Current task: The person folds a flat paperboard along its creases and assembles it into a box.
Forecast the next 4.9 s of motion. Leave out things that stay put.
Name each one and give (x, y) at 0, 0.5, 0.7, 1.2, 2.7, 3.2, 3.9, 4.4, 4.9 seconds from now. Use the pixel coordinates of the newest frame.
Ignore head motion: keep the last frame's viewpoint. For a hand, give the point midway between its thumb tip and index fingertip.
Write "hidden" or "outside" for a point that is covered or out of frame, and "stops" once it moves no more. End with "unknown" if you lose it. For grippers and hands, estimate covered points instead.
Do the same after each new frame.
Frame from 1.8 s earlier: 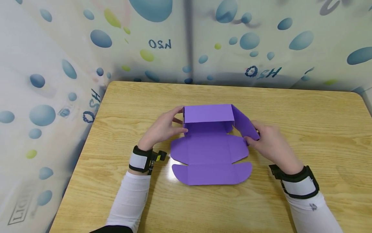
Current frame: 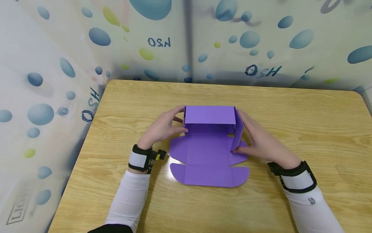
right hand: (239, 131) (234, 127) (233, 125) (229, 121) (235, 117) (238, 117) (233, 121) (233, 125) (234, 124)

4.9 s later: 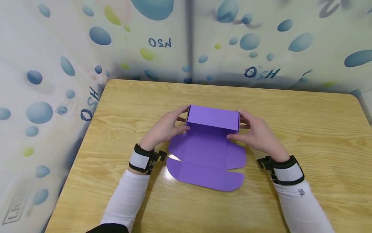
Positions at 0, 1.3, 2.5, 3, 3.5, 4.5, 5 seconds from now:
left hand: (195, 116) (169, 129) (182, 110) (173, 114) (164, 147) (193, 112) (185, 113)
right hand: (234, 125) (219, 106) (236, 120) (238, 118) (220, 119) (244, 152) (256, 130)

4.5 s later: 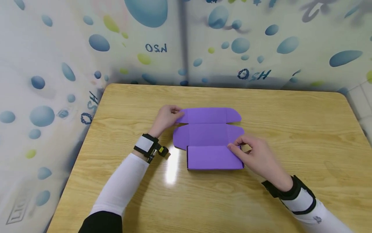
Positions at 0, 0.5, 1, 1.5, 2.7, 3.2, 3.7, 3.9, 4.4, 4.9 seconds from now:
purple paperboard box: (210, 141) (211, 141) (210, 141) (210, 133) (208, 118) (208, 119) (206, 117) stops
left hand: (188, 113) (181, 114) (182, 132) (181, 120) (177, 108) (176, 107) (182, 109) (183, 111) stops
right hand: (236, 148) (248, 127) (245, 130) (245, 126) (251, 110) (252, 110) (249, 112) (244, 113) (241, 112) (238, 112)

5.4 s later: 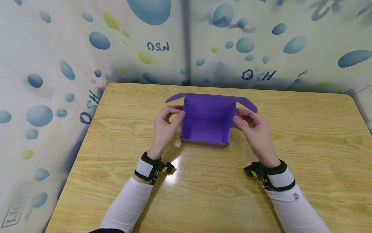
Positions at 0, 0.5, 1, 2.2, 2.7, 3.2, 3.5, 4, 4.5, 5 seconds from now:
left hand: (187, 114) (188, 115) (187, 116) (185, 106) (189, 110) (190, 110) (191, 110) (191, 111) (193, 116) (194, 122)
right hand: (239, 115) (237, 115) (237, 118) (246, 110) (241, 109) unknown

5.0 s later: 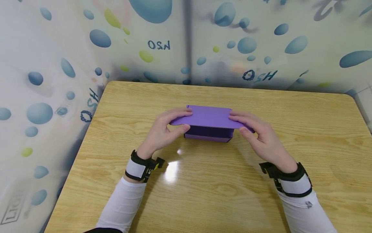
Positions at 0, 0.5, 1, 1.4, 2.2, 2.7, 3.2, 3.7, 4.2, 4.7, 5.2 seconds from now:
purple paperboard box: (209, 123) (210, 124) (210, 128) (210, 128) (209, 142) (209, 142) (209, 142) (209, 140) (212, 129) (213, 121) (213, 121)
left hand: (195, 121) (198, 130) (198, 139) unknown
right hand: (239, 123) (235, 136) (231, 146) (231, 146) (232, 157) (240, 138) (237, 139) (238, 135) (240, 123) (243, 118) (242, 118)

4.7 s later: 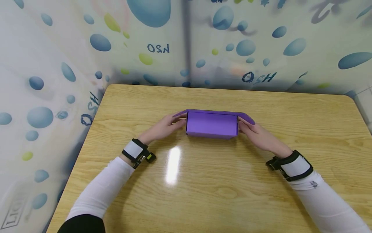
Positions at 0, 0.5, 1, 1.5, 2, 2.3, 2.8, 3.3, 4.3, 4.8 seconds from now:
purple paperboard box: (212, 124) (212, 123) (211, 125) (210, 126) (209, 126) (209, 127) (209, 127) (209, 126) (207, 128) (205, 128)
left hand: (192, 117) (191, 116) (192, 120) (193, 121) (190, 119) (183, 110) (184, 112) (182, 114) (185, 116) (185, 114)
right hand: (242, 120) (241, 120) (237, 128) (234, 128) (236, 127) (244, 122) (249, 118) (250, 120) (244, 122) (240, 124)

